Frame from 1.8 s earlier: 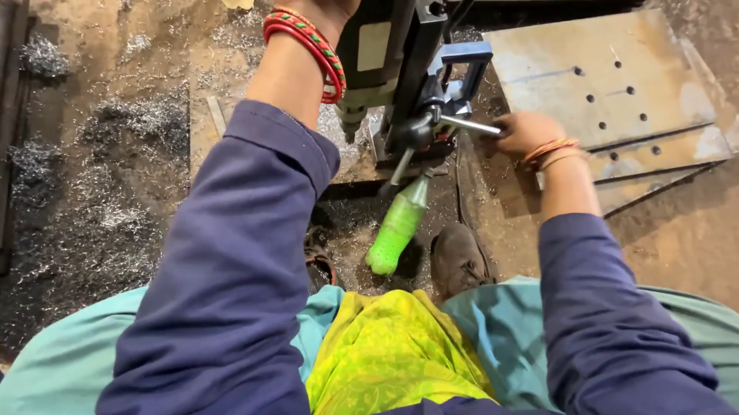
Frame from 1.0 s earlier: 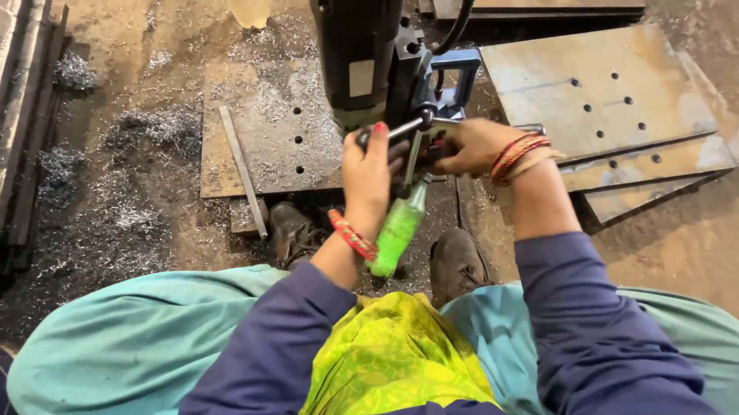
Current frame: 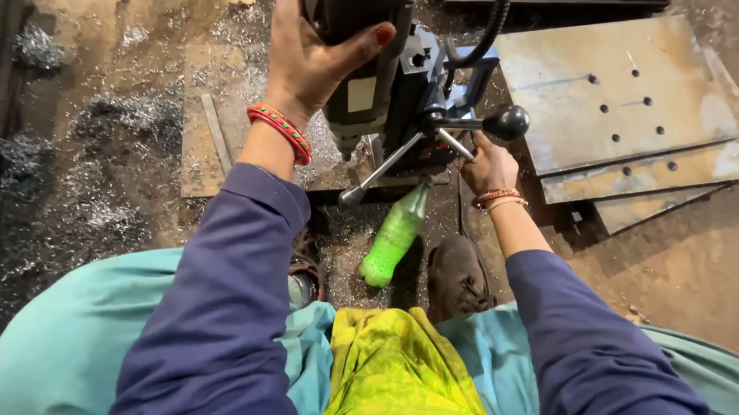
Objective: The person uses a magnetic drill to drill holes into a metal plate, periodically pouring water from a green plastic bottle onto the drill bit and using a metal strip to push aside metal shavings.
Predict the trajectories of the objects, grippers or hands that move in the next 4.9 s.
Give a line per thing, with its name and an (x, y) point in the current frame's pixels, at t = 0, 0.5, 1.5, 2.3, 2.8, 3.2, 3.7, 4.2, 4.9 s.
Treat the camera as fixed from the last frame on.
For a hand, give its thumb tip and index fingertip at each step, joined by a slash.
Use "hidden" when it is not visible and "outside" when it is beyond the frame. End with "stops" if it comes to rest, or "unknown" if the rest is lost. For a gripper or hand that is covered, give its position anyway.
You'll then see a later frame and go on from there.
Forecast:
left hand: (384, 40)/outside (391, 50)/outside (383, 56)/(352, 4) (380, 63)/outside (376, 66)/outside (377, 69)/(341, 2) (381, 68)/outside (378, 147)/(392, 154) (400, 128)/(400, 163)
right hand: (471, 152)/(474, 129) (460, 147)/(471, 139) (479, 149)/(486, 136) (501, 126)/(511, 118) (501, 129)/(512, 121) (501, 131)/(511, 124) (504, 129)/(510, 134) (454, 154)/(474, 112) (449, 158)/(451, 114)

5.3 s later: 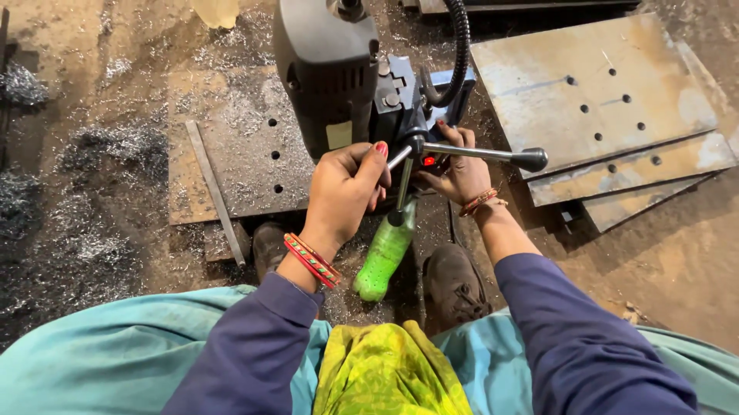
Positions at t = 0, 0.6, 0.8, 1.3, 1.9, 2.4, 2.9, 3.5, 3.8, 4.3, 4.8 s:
magnetic drill with three-spoke feed handle: (373, 111) (376, 111) (375, 109) (376, 111) (378, 107) (373, 99) (374, 80) (374, 94) (373, 108) stops
left hand: (382, 146)/(384, 184) (386, 148)/(389, 186) (383, 142)/(386, 181) (383, 159)/(361, 161) (369, 178)/(354, 206) (419, 166)/(411, 155) (389, 130)/(396, 128) (384, 141)/(361, 145) (369, 184)/(349, 199) (360, 182)/(357, 192) (364, 179)/(353, 190)
right hand: (422, 176)/(440, 122) (424, 175)/(444, 124) (425, 173)/(442, 122) (494, 158)/(477, 146) (475, 150)/(489, 146) (463, 149)/(462, 175) (441, 166)/(425, 184) (487, 137)/(486, 151) (526, 77)/(511, 113) (609, 82)/(540, 105) (593, 70)/(545, 126)

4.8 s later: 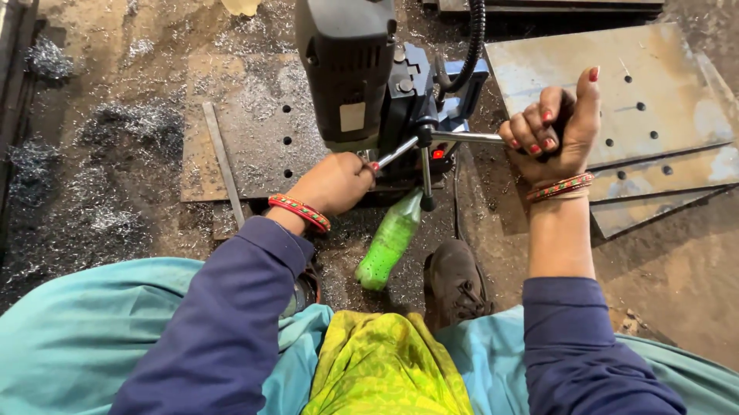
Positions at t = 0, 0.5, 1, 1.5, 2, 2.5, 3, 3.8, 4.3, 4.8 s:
green plastic bottle: (390, 241) (390, 241) (390, 241) (390, 241) (390, 241) (400, 236) (402, 229) (389, 248) (391, 244) (391, 243)
left hand: (371, 171)/(359, 182) (371, 172)/(363, 182) (364, 135)/(370, 167) (378, 218)/(344, 229) (372, 291)/(366, 292) (396, 267)/(374, 250) (409, 258)/(377, 238) (402, 254)/(368, 255) (398, 242)/(375, 249) (399, 240)/(374, 247)
right hand: (604, 74)/(554, 128) (600, 72)/(554, 126) (496, 117)/(514, 131) (451, 162)/(436, 179) (508, 167)/(481, 170) (657, 118)/(593, 122) (650, 105)/(588, 116) (644, 99)/(592, 116) (638, 96)/(591, 113) (637, 96)/(589, 113)

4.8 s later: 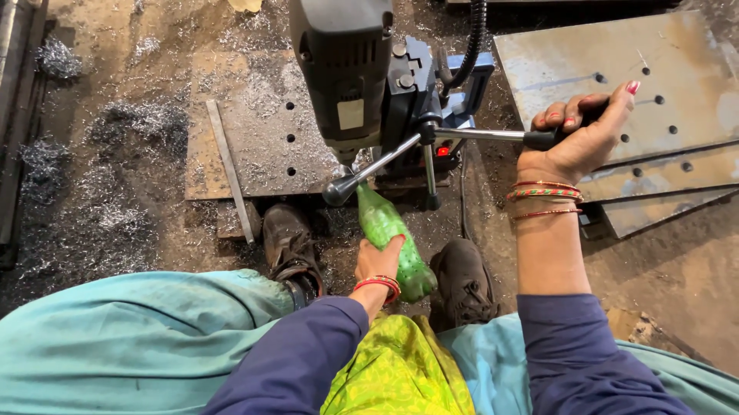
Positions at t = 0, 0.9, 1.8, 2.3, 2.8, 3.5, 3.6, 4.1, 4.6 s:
left hand: (402, 237)/(377, 244) (407, 243)/(378, 245) (291, 180)/(307, 192) (383, 173)/(360, 171) (383, 172)/(366, 186) (382, 169)/(369, 180) stops
right hand: (643, 90)/(594, 108) (645, 87)/(595, 107) (660, 99)/(592, 104) (651, 90)/(579, 105) (601, 72)/(553, 111) (582, 69)/(547, 101) stops

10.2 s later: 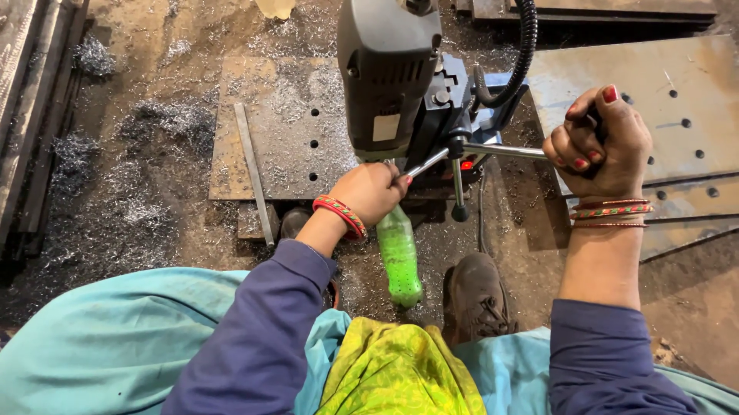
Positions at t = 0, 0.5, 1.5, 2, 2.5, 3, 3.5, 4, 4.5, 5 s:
green plastic bottle: (398, 254) (398, 254) (398, 254) (398, 254) (398, 254) (398, 254) (398, 254) (398, 254) (394, 239) (394, 249)
left hand: (406, 182)/(393, 192) (405, 183)/(392, 193) (404, 182)/(393, 191) (404, 183)/(392, 191) (403, 182)/(391, 191) (403, 182)/(391, 191) (405, 182)/(394, 188) (353, 236)/(380, 252) (421, 266)/(377, 261) (410, 264)/(378, 260)
right hand: (620, 90)/(582, 121) (620, 91)/(579, 119) (621, 90)/(578, 120) (619, 90)/(578, 120) (621, 91)/(578, 119) (619, 91)/(577, 120) (648, 96)/(576, 128) (624, 88)/(579, 120) (628, 89)/(581, 119) (629, 92)/(578, 121)

